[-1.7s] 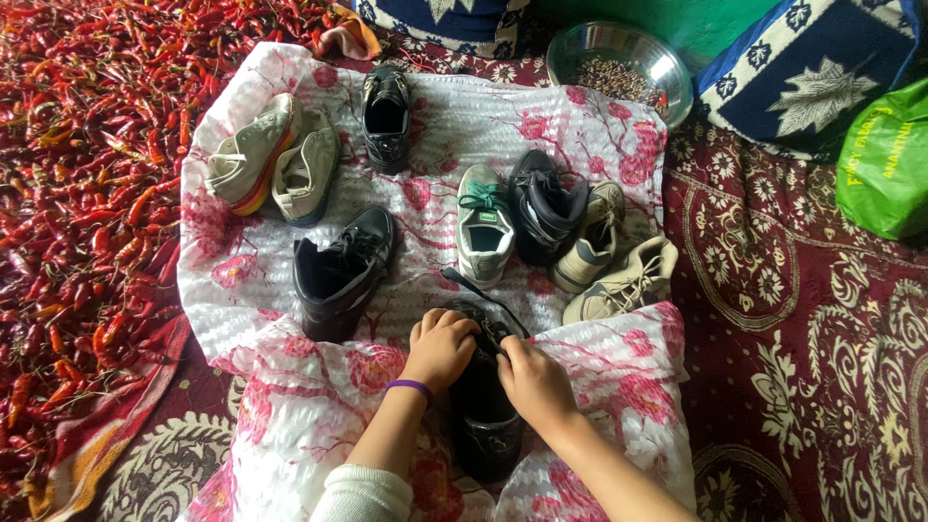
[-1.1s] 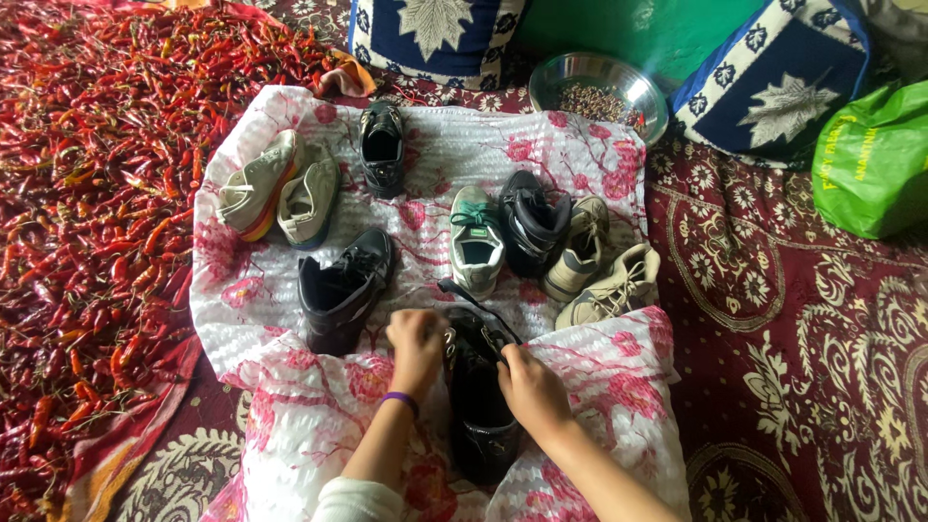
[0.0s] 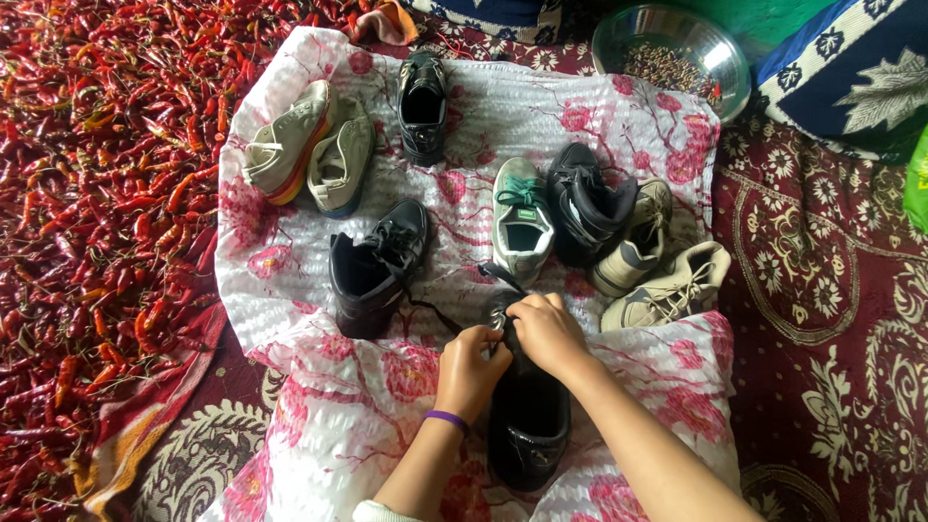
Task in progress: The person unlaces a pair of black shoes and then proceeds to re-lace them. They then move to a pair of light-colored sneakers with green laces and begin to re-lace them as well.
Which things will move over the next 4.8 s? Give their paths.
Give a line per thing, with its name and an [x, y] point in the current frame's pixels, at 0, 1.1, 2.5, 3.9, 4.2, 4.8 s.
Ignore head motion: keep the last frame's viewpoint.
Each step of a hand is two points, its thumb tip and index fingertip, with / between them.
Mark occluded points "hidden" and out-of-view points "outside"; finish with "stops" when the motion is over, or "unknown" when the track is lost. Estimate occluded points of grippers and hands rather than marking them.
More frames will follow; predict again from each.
black low-top shoe with metal eyelets: [525, 399] [544, 431] [549, 433] [548, 426] stops
black flat shoelace: [500, 283] [593, 365] [635, 377] [623, 365] [622, 365] [615, 362]
left hand: [502, 346]/[495, 333] [511, 408]/[502, 389] [522, 415]/[515, 395] [545, 349]/[540, 343] [515, 320]/[514, 312] [496, 324]/[494, 323]
right hand: [514, 321]/[509, 313] [674, 340]/[657, 365] [568, 389]/[582, 382] [582, 391]/[585, 383] stops

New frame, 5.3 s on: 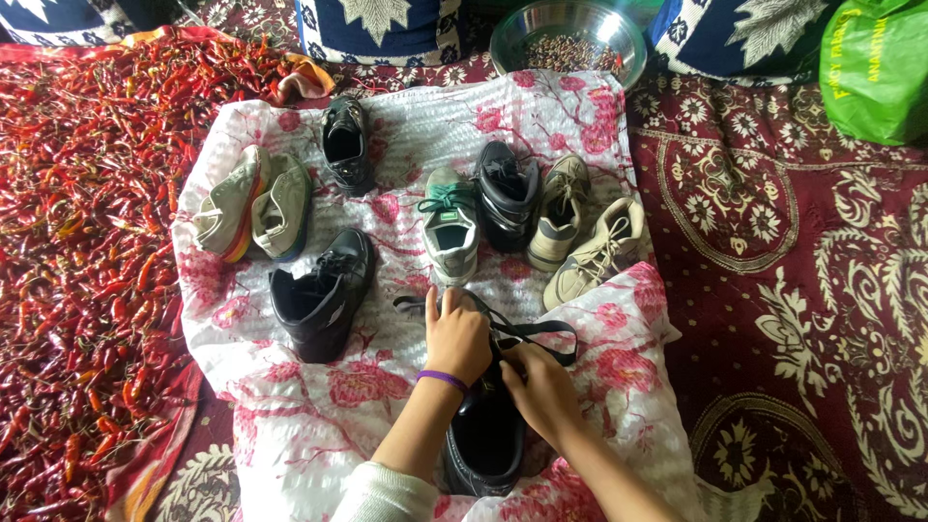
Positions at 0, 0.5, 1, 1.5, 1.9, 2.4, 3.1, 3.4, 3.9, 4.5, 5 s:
black low-top shoe with metal eyelets: [484, 403] [465, 399] [451, 404] [430, 413] [442, 413] [436, 420] [442, 412] [435, 416] [445, 412] [442, 409] [438, 417]
black flat shoelace: [534, 329] [517, 330] [391, 319] [387, 323] [398, 317] [408, 314] [455, 318] [450, 320] [456, 304] [463, 298] [531, 316]
left hand: [479, 330]/[475, 326] [401, 303]/[386, 301] [431, 354]/[429, 346] stops
right hand: [506, 363]/[508, 356] [499, 365]/[503, 357] [481, 353]/[490, 351] [445, 331]/[450, 321] [457, 336]/[465, 333] [439, 338]/[450, 316] [470, 310]/[467, 299] [440, 340]/[454, 337] [462, 315]/[458, 295] [473, 262]/[481, 263] [438, 343]/[441, 317]

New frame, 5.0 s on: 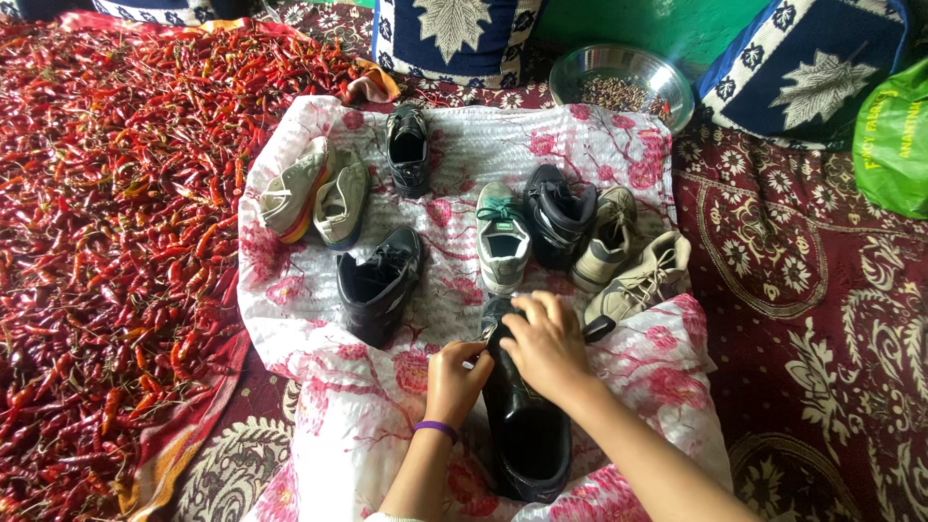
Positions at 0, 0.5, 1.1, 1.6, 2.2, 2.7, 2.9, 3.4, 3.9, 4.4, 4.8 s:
black flat shoelace: [592, 329] [599, 328] [560, 329] [554, 326] [585, 313] [583, 337] [576, 292] [534, 324] [539, 350] [574, 329] [540, 325]
left hand: [485, 354]/[484, 343] [488, 356]/[484, 345] [487, 360]/[484, 349] [482, 360]/[476, 351] [535, 345]/[533, 320] [534, 280]/[530, 297] [582, 264]/[606, 279] [481, 300]/[501, 298] [527, 370]/[532, 352] [452, 359]/[448, 350] [528, 386]/[528, 366]
right hand: [503, 344]/[508, 320] [523, 328]/[523, 324] [546, 334]/[560, 333] [585, 316]/[582, 309] [641, 319]/[629, 301] [641, 331]/[622, 299] [572, 350]/[573, 314] [605, 346]/[595, 315] [546, 384]/[531, 364] [687, 306]/[675, 299] [540, 379]/[526, 326]

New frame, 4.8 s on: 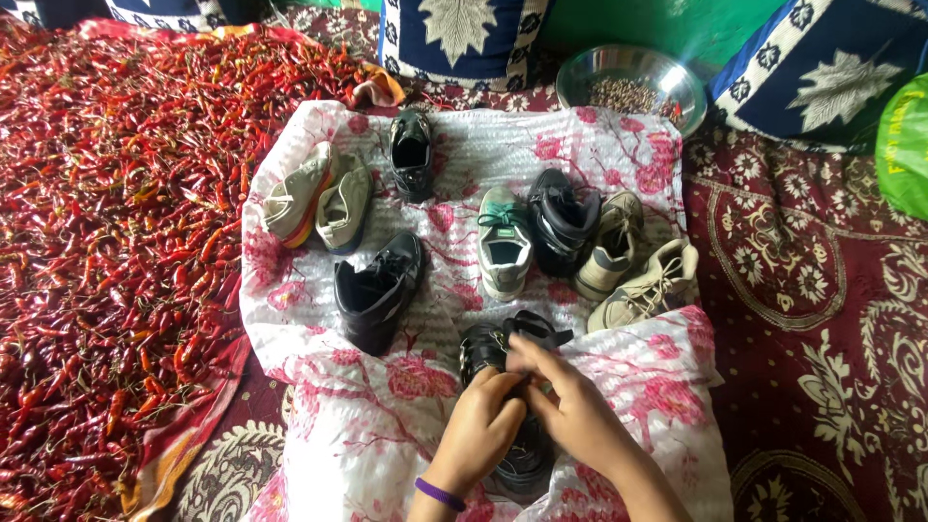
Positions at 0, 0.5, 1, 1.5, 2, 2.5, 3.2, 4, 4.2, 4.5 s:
black low-top shoe with metal eyelets: [510, 413] [505, 414] [498, 392] [453, 234] [457, 112] [444, 155] stops
black flat shoelace: [531, 336] [551, 386] [534, 325] [534, 325] [534, 325] [534, 325] [534, 325] [518, 336] [512, 340] [506, 332]
left hand: [517, 398]/[518, 378] [475, 385]/[460, 377] [471, 403]/[460, 378] [432, 254]/[426, 240] [459, 294]/[427, 253] [464, 305]/[452, 279] [495, 394]/[493, 385] [493, 386]/[497, 374] [480, 377]/[482, 366] [471, 365]/[477, 356]
right hand: [529, 391]/[515, 338] [594, 365]/[602, 340] [506, 369]/[535, 374] [498, 214]/[515, 230] [505, 95]/[516, 118] [563, 203]/[559, 206] [530, 425]/[517, 416] [491, 402]/[486, 382] [569, 385]/[591, 360] [655, 406]/[664, 408]

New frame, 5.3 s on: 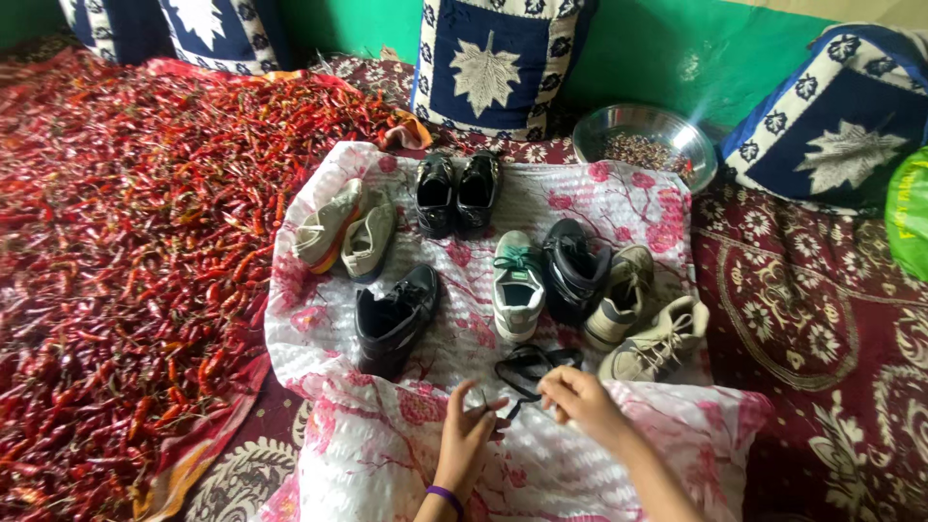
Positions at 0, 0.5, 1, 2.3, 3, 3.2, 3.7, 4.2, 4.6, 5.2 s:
black flat shoelace: [531, 371] [548, 370] [559, 382] [544, 384] [538, 388] [535, 392] [540, 385] [550, 391] [558, 405] [557, 413]
left hand: [490, 414]/[481, 387] [530, 437]/[530, 450] [534, 445]/[534, 446] [525, 439]/[529, 442] [527, 432]/[526, 430] [512, 416]/[523, 442] [539, 442]/[542, 452] [511, 410]/[518, 415] [530, 440]/[538, 426] [545, 448]/[543, 442]
right hand: [546, 387]/[544, 395] [539, 427]/[526, 423] [555, 425]/[547, 423] [532, 436]/[529, 422] [537, 435]/[537, 429] [545, 436]/[538, 425] [541, 440]/[533, 419] [538, 446]/[531, 453] [560, 445]/[546, 455] [598, 410]/[581, 421]

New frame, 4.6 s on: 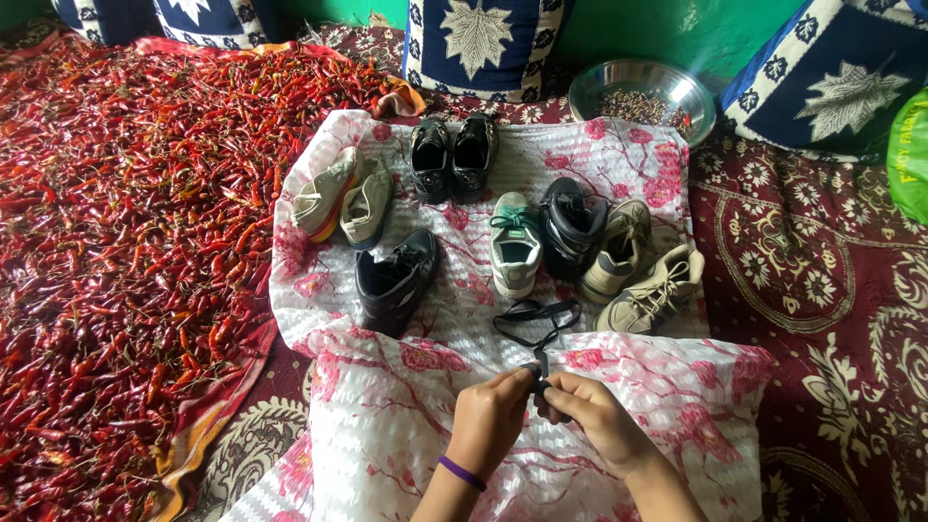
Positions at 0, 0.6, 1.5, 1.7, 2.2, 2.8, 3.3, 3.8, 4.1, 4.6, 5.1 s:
black flat shoelace: [536, 328] [538, 331] [531, 332] [529, 333] [530, 333] [530, 332] [532, 335] [538, 357] [556, 359] [526, 350] [529, 354]
left hand: [524, 389]/[531, 376] [537, 396]/[536, 390] [544, 404]/[550, 405] [544, 404]/[550, 407] [553, 408]/[555, 418] [540, 392]/[552, 385] [526, 383]/[530, 368] [521, 393]/[522, 382] [521, 393]/[517, 393] [520, 388]/[526, 405] [531, 392]/[526, 415]
right hand: [552, 392]/[540, 403] [588, 358]/[572, 369] [540, 398]/[531, 374] [539, 396]/[535, 361] [543, 398]/[534, 368] [544, 392]/[531, 395] [552, 406]/[532, 423] [576, 401]/[581, 424] [632, 323]/[609, 333] [528, 397]/[532, 364] [550, 410]/[542, 374]

